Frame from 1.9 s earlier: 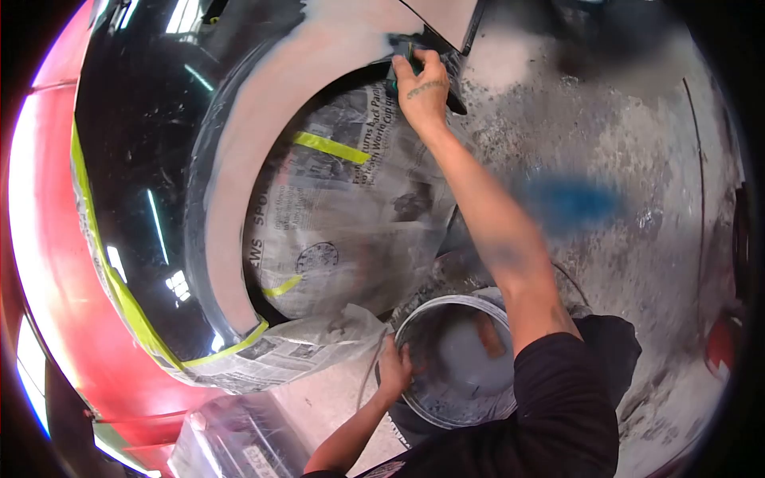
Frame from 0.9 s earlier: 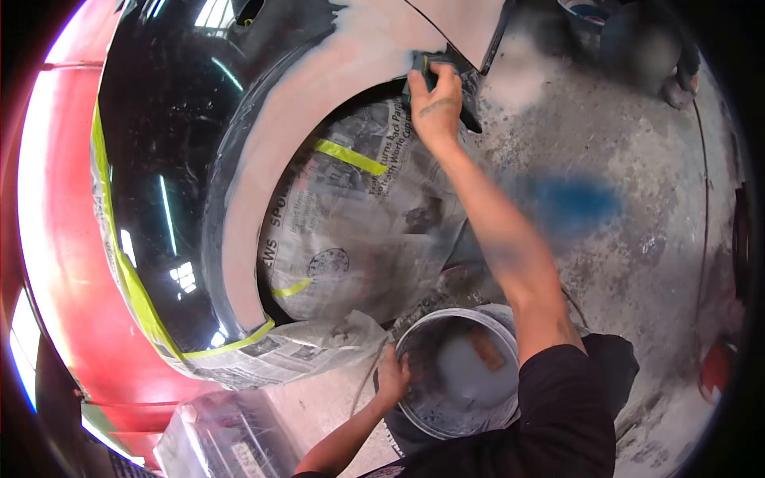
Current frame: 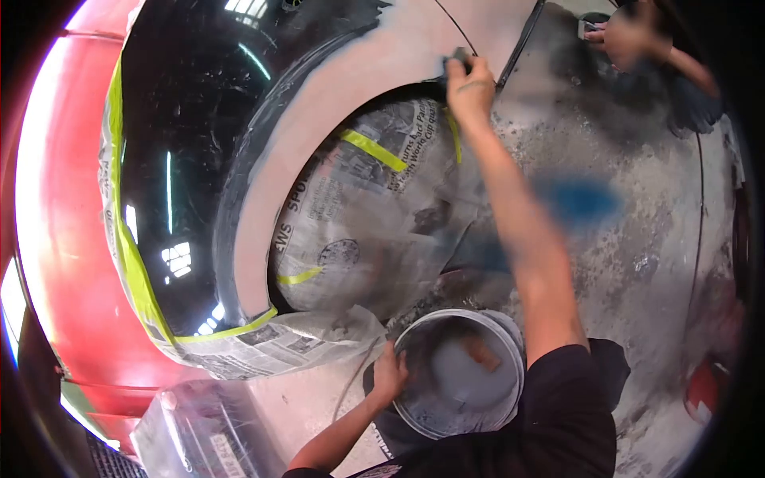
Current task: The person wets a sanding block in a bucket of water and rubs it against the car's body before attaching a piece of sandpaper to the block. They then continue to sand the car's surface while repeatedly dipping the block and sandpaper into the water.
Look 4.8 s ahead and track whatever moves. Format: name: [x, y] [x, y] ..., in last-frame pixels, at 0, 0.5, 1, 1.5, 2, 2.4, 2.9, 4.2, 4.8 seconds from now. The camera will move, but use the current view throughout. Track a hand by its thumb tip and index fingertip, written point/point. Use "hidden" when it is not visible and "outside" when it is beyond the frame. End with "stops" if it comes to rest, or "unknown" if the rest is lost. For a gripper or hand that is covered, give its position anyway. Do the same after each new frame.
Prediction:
grey plastic bucket: [458, 374] [458, 374] [457, 377] [451, 382] [452, 378] [461, 373] [531, 295] [541, 271] [529, 278]
green and yellow sanding block with sandpaper: [459, 62] [456, 69] [454, 223] [502, 312] [501, 313] [496, 303] [565, 213] hidden [350, 30]
left hand: [403, 352]/[396, 340] [403, 352]/[396, 344] [402, 356]/[396, 345] [398, 355]/[395, 340] [401, 366]/[394, 350] [411, 393]/[406, 372] [468, 325]/[459, 299] [472, 286]/[458, 254] [473, 257]/[463, 243]
right hand: [447, 61]/[462, 59] [452, 76]/[468, 70] [446, 199]/[450, 190] [484, 317]/[494, 298] [491, 308]/[497, 304] [493, 301]/[494, 298] [570, 211]/[565, 213] [527, 284]/[522, 276] [366, 59]/[357, 23]

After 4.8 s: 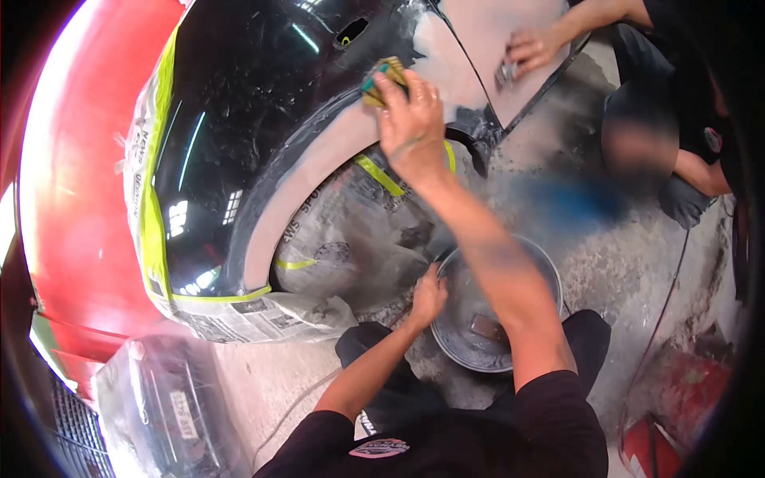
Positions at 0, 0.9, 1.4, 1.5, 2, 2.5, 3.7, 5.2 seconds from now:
green and yellow sanding block with sandpaper: [385, 81] [264, 149] [294, 137] [395, 80] [382, 57] [318, 118] [358, 70] [353, 92]
right hand: [392, 109]/[392, 78] [287, 160]/[260, 146] [321, 148]/[299, 131] [382, 107]/[372, 82] [380, 82]/[367, 59] [343, 119]/[317, 105] [366, 92]/[354, 69] [374, 113]/[366, 84]

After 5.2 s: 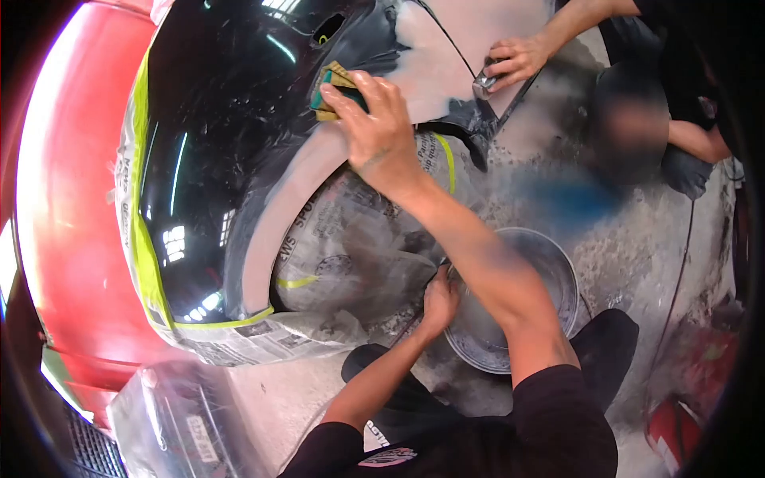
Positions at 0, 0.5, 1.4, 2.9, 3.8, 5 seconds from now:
green and yellow sanding block with sandpaper: [336, 92] [437, 76] [414, 66] [403, 65] [405, 68] [440, 60]
right hand: [362, 113]/[349, 82] [420, 90]/[420, 64] [410, 87]/[411, 63] [403, 88]/[402, 60] [402, 92]/[399, 66] [429, 77]/[439, 53]

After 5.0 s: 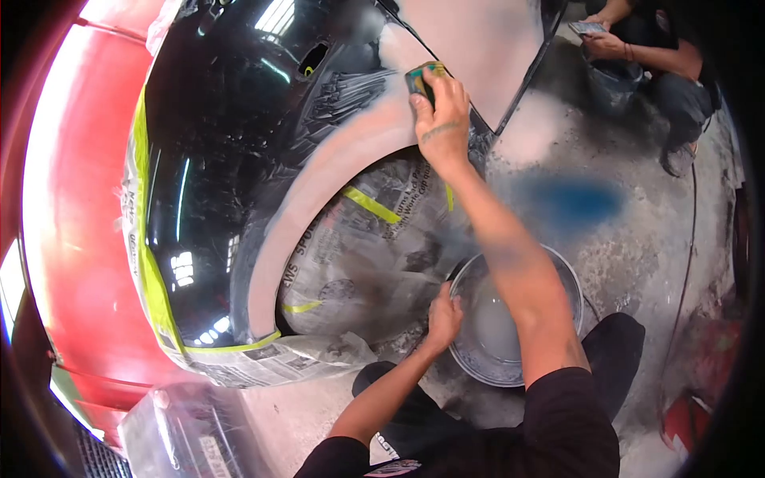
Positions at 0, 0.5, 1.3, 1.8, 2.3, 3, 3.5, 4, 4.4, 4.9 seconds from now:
green and yellow sanding block with sandpaper: [424, 81] [422, 90] [390, 113] [398, 105] [454, 112] [295, 162] [310, 152] [401, 125] [397, 137] [415, 134]
right hand: [415, 99]/[423, 74] [418, 106]/[428, 83] [400, 133]/[402, 105] [405, 129]/[400, 103] [439, 125]/[440, 102] [324, 171]/[299, 153] [328, 168]/[308, 153] [382, 151]/[381, 129] [385, 165]/[378, 143] [404, 153]/[407, 130]

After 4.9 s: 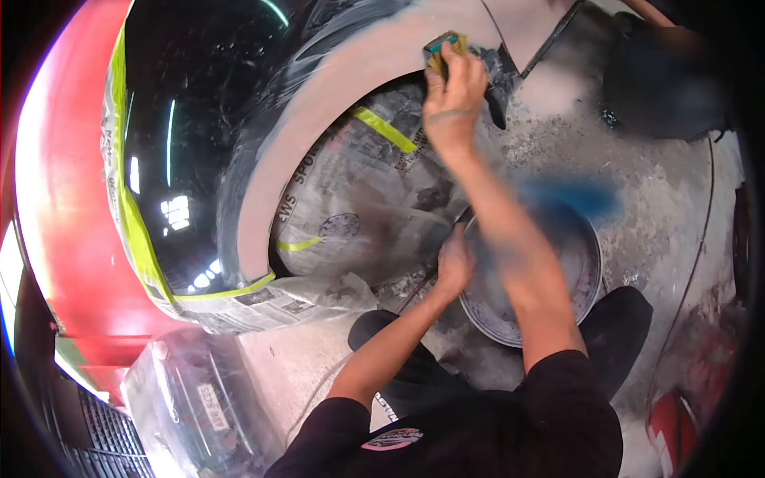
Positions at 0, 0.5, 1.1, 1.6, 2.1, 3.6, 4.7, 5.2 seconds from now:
green and yellow sanding block with sandpaper: [443, 54] [431, 55] [440, 62] [462, 58] [493, 236] [511, 280] [502, 252] [506, 250]
left hand: [473, 243]/[466, 228] [473, 242]/[468, 226] [470, 244]/[463, 224] [469, 242]/[463, 226] [470, 242]/[464, 224] [469, 249]/[468, 216] [501, 259]/[494, 251] [498, 258]/[494, 226]
right hand: [429, 73]/[436, 47] [412, 75]/[430, 50] [433, 82]/[448, 59] [444, 68]/[459, 47] [486, 252]/[483, 229] [527, 270]/[518, 273] [500, 276]/[507, 238] [506, 264]/[519, 237]

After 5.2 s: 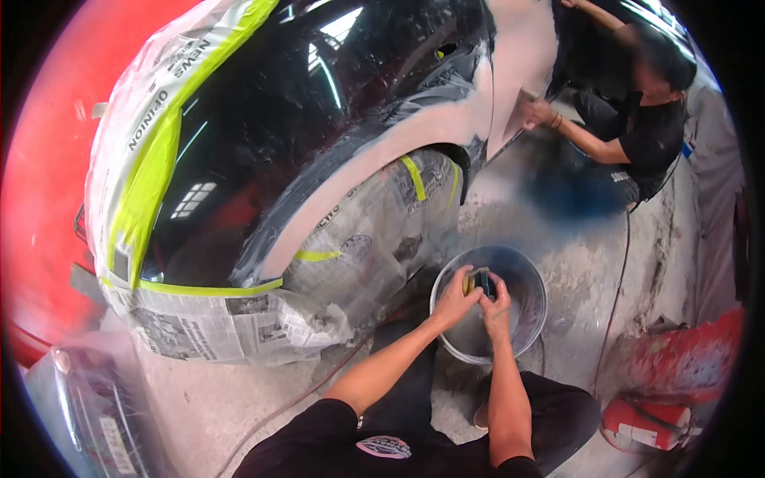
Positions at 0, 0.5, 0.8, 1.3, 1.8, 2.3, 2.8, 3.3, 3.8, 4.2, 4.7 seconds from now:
green and yellow sanding block with sandpaper: [479, 283] [483, 288] [486, 286] [487, 291] [482, 285] [481, 286] [480, 289] [475, 290] [480, 289] [444, 101] [437, 84]
left hand: [475, 288]/[470, 266] [465, 287]/[458, 260] [466, 287]/[462, 266] [478, 286]/[475, 277] [472, 281]/[473, 280] [471, 286]/[481, 281] [481, 293]/[480, 278] [482, 295]/[472, 271] [482, 297]/[469, 262] [462, 301]/[471, 290] [461, 302]/[470, 290]
right hand: [480, 293]/[488, 274] [501, 295]/[499, 281] [503, 294]/[504, 282] [497, 295]/[496, 281] [489, 292]/[496, 275] [481, 298]/[490, 275] [486, 294]/[483, 280] [485, 296]/[480, 286] [484, 297]/[489, 281] [437, 122]/[449, 96] [422, 110]/[425, 82]

